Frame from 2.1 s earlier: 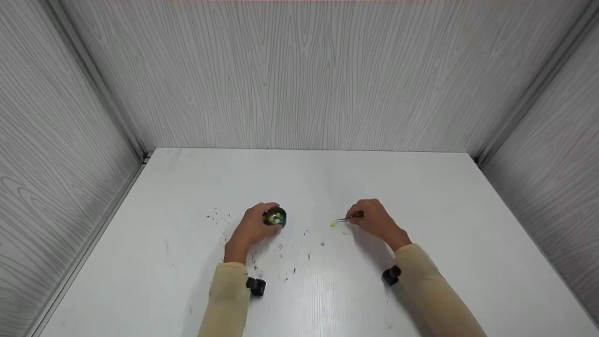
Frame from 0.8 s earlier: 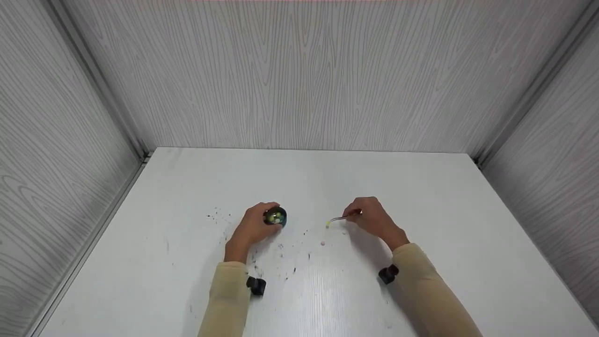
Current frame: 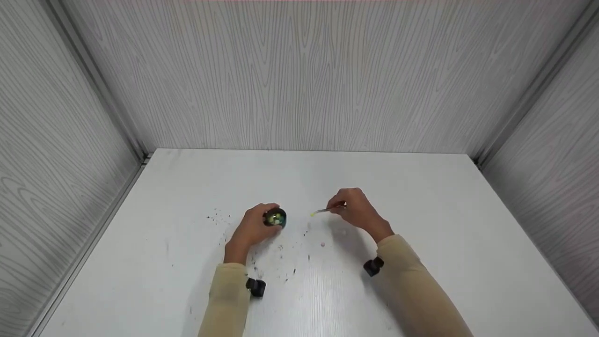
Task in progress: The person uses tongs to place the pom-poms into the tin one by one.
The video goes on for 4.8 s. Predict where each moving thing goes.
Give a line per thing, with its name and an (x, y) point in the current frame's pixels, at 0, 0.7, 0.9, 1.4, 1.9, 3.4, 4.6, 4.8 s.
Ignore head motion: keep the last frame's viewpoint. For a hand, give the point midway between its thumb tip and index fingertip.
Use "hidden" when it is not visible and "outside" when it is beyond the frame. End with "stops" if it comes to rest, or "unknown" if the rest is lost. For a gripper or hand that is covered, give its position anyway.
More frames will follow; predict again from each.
curved metal tweezers: (329, 209) (311, 207) (307, 208) (297, 208) (292, 209) (314, 208) (337, 227) (338, 231)
yellow pom-pom: (312, 215) (293, 212) (291, 214) (282, 215) (278, 216) hidden hidden hidden
right hand: (325, 206) (307, 202) (303, 203) (295, 203) (289, 203) (308, 205) (331, 225) (333, 228)

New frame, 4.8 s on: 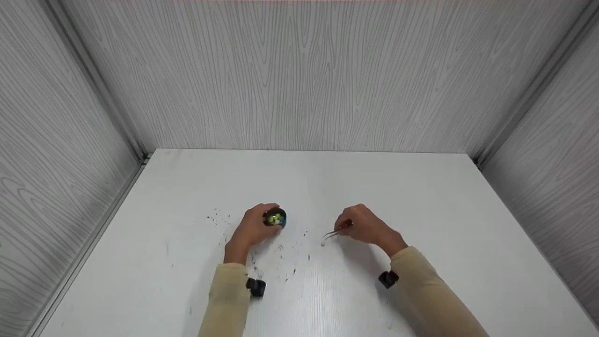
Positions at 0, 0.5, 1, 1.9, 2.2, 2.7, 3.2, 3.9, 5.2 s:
curved metal tweezers: (338, 230) (337, 234) (339, 235) (335, 224) (331, 220) (322, 212) (307, 209) (291, 210) (320, 212)
pale pink pom-pom: (322, 244) (322, 244) (325, 243) (320, 233) (315, 228) (307, 220) (292, 217) hidden hidden
right hand: (333, 227) (332, 231) (335, 231) (330, 220) (325, 217) (318, 209) (303, 205) (288, 205) (315, 209)

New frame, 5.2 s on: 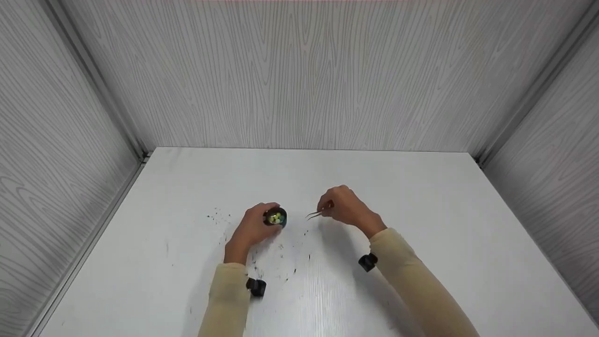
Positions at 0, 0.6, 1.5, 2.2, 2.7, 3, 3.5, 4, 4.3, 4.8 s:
curved metal tweezers: (321, 212) (351, 220) (359, 224) (361, 221) (350, 213) (338, 210) (319, 206) (300, 209) (292, 210) (288, 210)
white pom-pom: (344, 233) (344, 233) (344, 233) (345, 231) (335, 220) (322, 219) (304, 214) (287, 218) hidden hidden
right hand: (316, 208) (346, 217) (355, 222) (357, 217) (346, 210) (334, 207) (315, 201) (297, 204) (289, 205) (284, 205)

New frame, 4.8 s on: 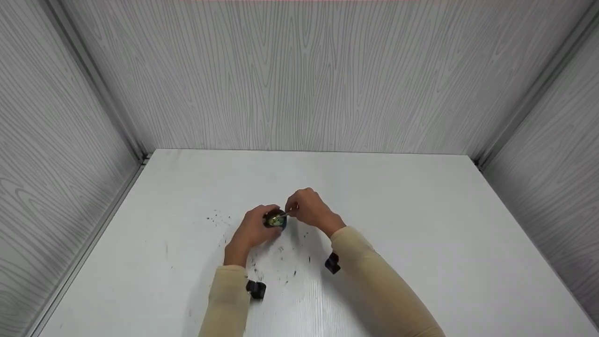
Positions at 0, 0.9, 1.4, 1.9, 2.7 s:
curved metal tweezers: (287, 212) (343, 213) (373, 207) (386, 209) (385, 214)
right hand: (284, 207) (337, 209) (369, 203) (380, 206) (382, 209)

